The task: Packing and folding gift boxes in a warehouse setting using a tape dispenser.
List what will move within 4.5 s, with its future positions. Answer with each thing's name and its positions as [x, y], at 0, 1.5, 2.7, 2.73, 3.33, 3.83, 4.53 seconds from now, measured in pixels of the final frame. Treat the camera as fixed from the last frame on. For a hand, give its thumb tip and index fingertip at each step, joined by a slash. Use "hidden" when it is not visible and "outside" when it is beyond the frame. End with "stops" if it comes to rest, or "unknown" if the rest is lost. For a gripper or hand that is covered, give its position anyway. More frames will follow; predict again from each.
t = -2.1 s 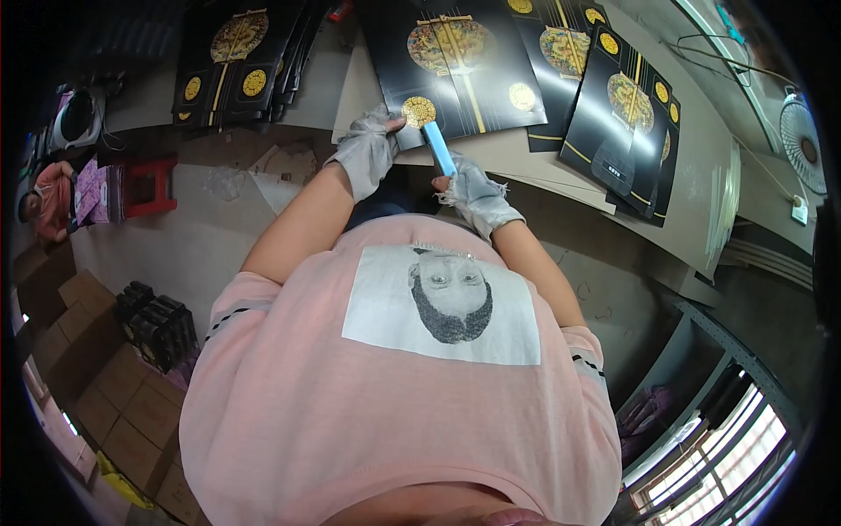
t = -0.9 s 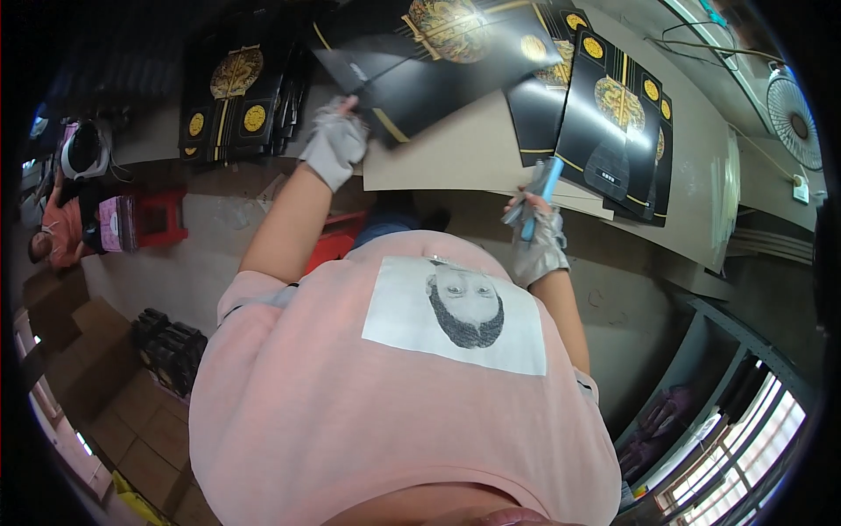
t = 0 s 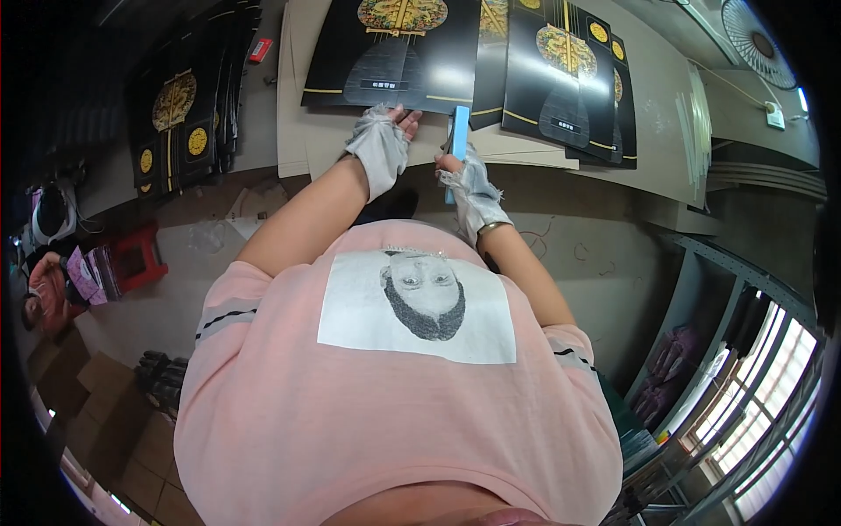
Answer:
blue stapler: [457, 142] [432, 140] [428, 154] [429, 157] [435, 160] [425, 155] [431, 140]
black and gold gift box sheet: [396, 39] [434, 44] [460, 24] stops
black and gold gift box sheet: [173, 104] [173, 104] [291, 93] [293, 92] [299, 97] [302, 92] [324, 82]
left hand: [399, 106]/[397, 109] [394, 119]/[393, 114] [361, 166]/[357, 125] [360, 171]/[358, 128] [344, 184]/[359, 148] [350, 176]/[366, 141] [301, 139]/[255, 133]
right hand: [438, 158]/[443, 158] [425, 165]/[433, 161] [420, 184]/[430, 179] [420, 185]/[430, 179] [426, 194]/[428, 181] [418, 186]/[425, 178] [429, 171]/[433, 159]

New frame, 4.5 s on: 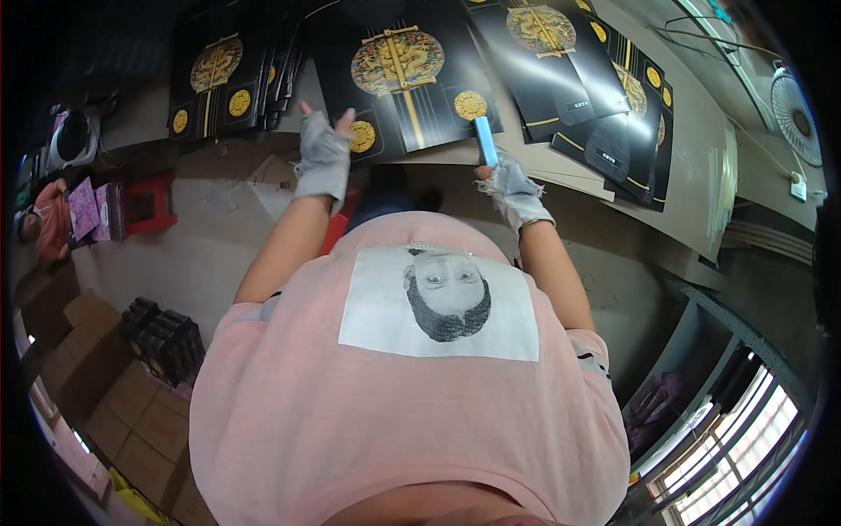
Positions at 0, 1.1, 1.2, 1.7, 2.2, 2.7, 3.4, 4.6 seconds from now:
blue stapler: [485, 145] [441, 148] [443, 149] [445, 148] [461, 160] [532, 214] [592, 190] [529, 159]
black and gold gift box sheet: [396, 63] [434, 53] [433, 53] [434, 53] [441, 56] [469, 98] [503, 73] [503, 45]
left hand: [361, 113]/[316, 95] [389, 109]/[395, 95] [390, 109]/[396, 96] [394, 109]/[402, 93] [379, 98]/[383, 93] [389, 25]/[368, 29] [400, 33]/[386, 47] [480, 109]/[484, 119]
right hand: [477, 173]/[483, 163] [437, 179]/[439, 170] [436, 180]/[439, 169] [440, 181]/[442, 172] [462, 194]/[467, 183] [537, 239]/[542, 227] [578, 218]/[574, 200] [504, 173]/[515, 174]

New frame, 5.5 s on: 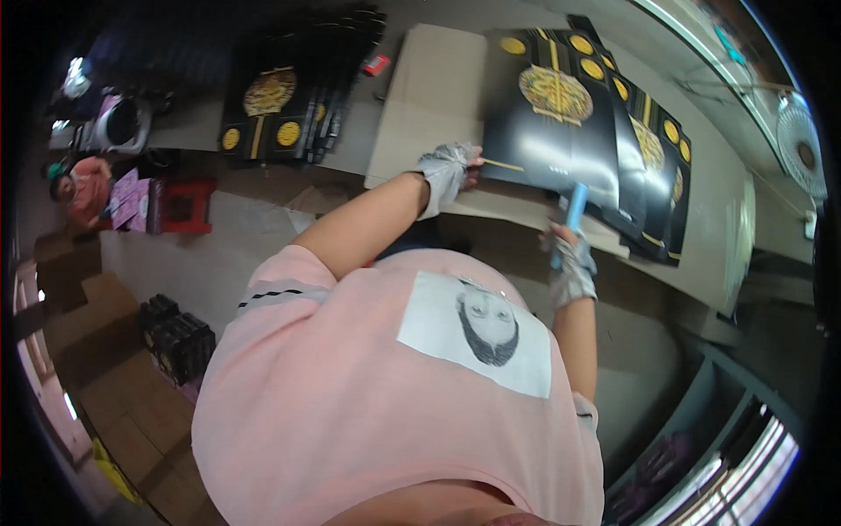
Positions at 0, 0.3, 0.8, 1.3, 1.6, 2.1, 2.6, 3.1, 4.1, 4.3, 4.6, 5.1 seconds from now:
blue stapler: [573, 214] [522, 196] [549, 200] [545, 203] [515, 191] [539, 195] [550, 202] [533, 222] [529, 203] [498, 198] [493, 199] [542, 254]
black and gold gift box sheet: [552, 113] [557, 119] [587, 128] [637, 137] stops
black and gold gift box sheet: [269, 93] [269, 93] [269, 93] [266, 98] [289, 100] [458, 109] [468, 111] [488, 112] [520, 112] [523, 112] [526, 112] [517, 137]
left hand: [480, 158]/[479, 149] [496, 168]/[492, 156] [500, 166]/[503, 155] [301, 162]/[293, 130] [347, 136]/[352, 119] [478, 213]/[501, 177] [469, 194]/[489, 170] [492, 200]/[514, 187] [451, 155]/[452, 149] [467, 163]/[467, 157] [471, 163]/[472, 158] [427, 53]/[401, 50]
right hand: [552, 225]/[551, 228] [505, 214]/[508, 208] [529, 209]/[534, 214] [541, 215]/[529, 209] [507, 213]/[501, 197] [530, 207]/[527, 198] [541, 218]/[531, 193] [514, 247]/[522, 243] [513, 222]/[516, 211] [481, 221]/[487, 218] [479, 227]/[487, 220] [541, 280]/[547, 258]

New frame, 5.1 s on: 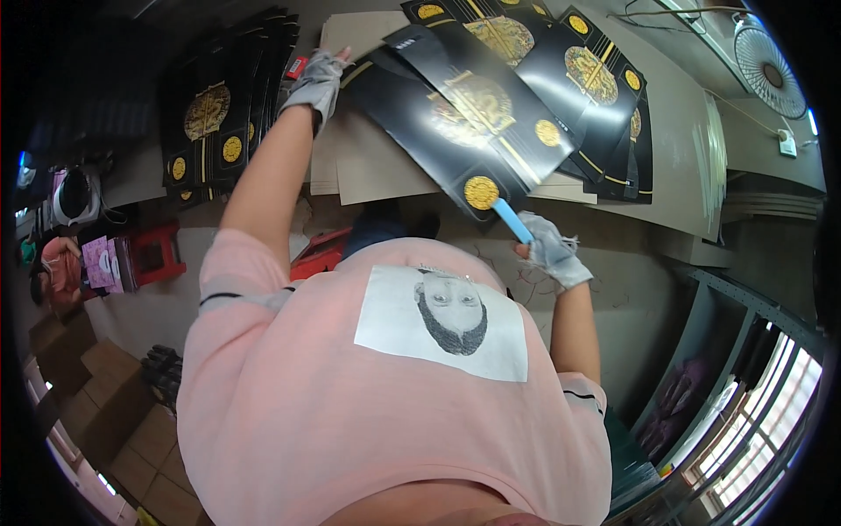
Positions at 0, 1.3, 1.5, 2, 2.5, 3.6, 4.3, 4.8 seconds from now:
blue stapler: [513, 222] [500, 168] [500, 166] [526, 173] [470, 168] [474, 167] [474, 179] [466, 175]
black and gold gift box sheet: [465, 112] [459, 62] [460, 66] [492, 76] [499, 80] [600, 65] stops
black and gold gift box sheet: [206, 112] [206, 112] [206, 112] [206, 112] [206, 112] [301, 99] [370, 107] [367, 104]
left hand: [359, 47]/[333, 49] [446, 131]/[447, 139] [452, 135]/[453, 144] [419, 126]/[416, 113] [444, 138]/[444, 124] [383, 133]/[384, 121] [441, 167]/[443, 164] [328, 149]/[293, 144]
right hand: [517, 248]/[518, 226] [476, 187]/[482, 182] [480, 184]/[485, 180] [509, 190]/[511, 178] [461, 194]/[468, 189] [464, 188]/[462, 181] [465, 206]/[469, 195] [458, 202]/[459, 195]

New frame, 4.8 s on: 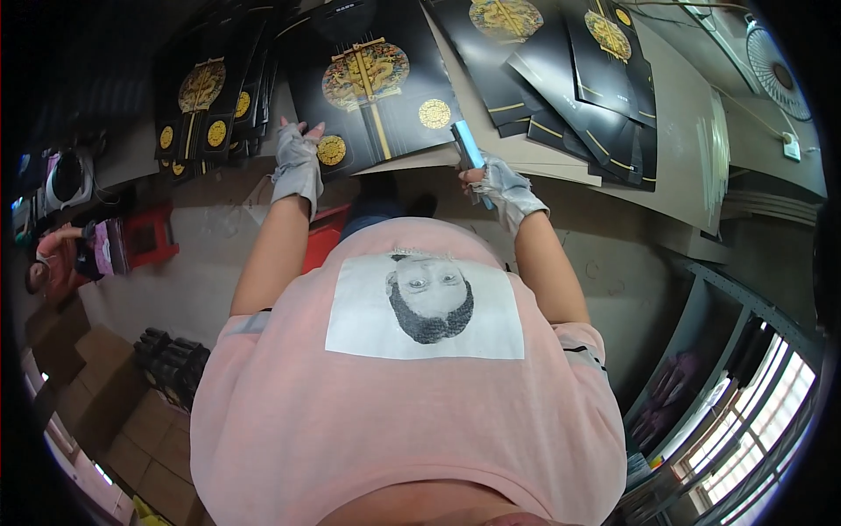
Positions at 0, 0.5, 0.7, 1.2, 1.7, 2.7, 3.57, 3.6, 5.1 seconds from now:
blue stapler: [469, 150] [447, 150] [459, 155] [464, 148] [460, 147] [474, 133] [524, 166] [522, 167] [533, 153]
black and gold gift box sheet: [365, 76] [362, 76] [369, 73] [367, 56] [369, 50] [313, 36] [467, 36] [466, 37] [495, 49]
left hand: [324, 122]/[287, 119] [319, 132]/[282, 123] [310, 122]/[278, 108] [291, 102]/[305, 84] [299, 129]/[335, 104] [279, 109]/[301, 101] [423, 92]/[432, 100] [428, 95]/[434, 102] [393, 89]/[396, 85]
right hand: [460, 177]/[461, 170] [443, 179]/[444, 168] [451, 179]/[449, 170] [453, 168]/[449, 165] [447, 164]/[449, 165] [456, 157]/[450, 139] [506, 175]/[507, 169] [504, 176]/[504, 170] [513, 167]/[516, 165]

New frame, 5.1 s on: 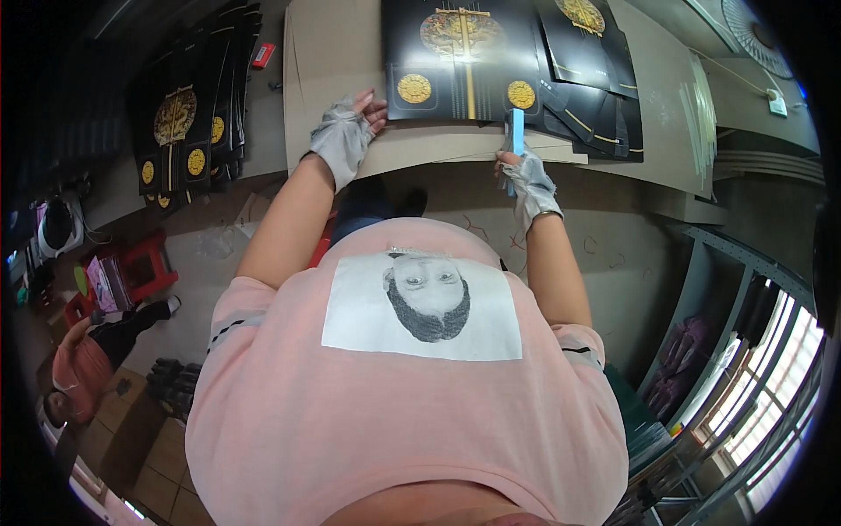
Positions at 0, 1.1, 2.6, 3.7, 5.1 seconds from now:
blue stapler: [515, 138] [446, 136] [539, 182] [493, 156] [518, 142]
black and gold gift box sheet: [463, 38] [472, 38] [448, 48] [482, 48] [524, 48]
left hand: [365, 93]/[368, 88] [422, 117]/[424, 100] [330, 31]/[341, 36] [466, 121]/[472, 129] [301, 112]/[279, 80]
right hand: [496, 154]/[499, 152] [434, 161]/[439, 157] [535, 207]/[546, 194] [469, 169]/[475, 170] [503, 149]/[504, 154]

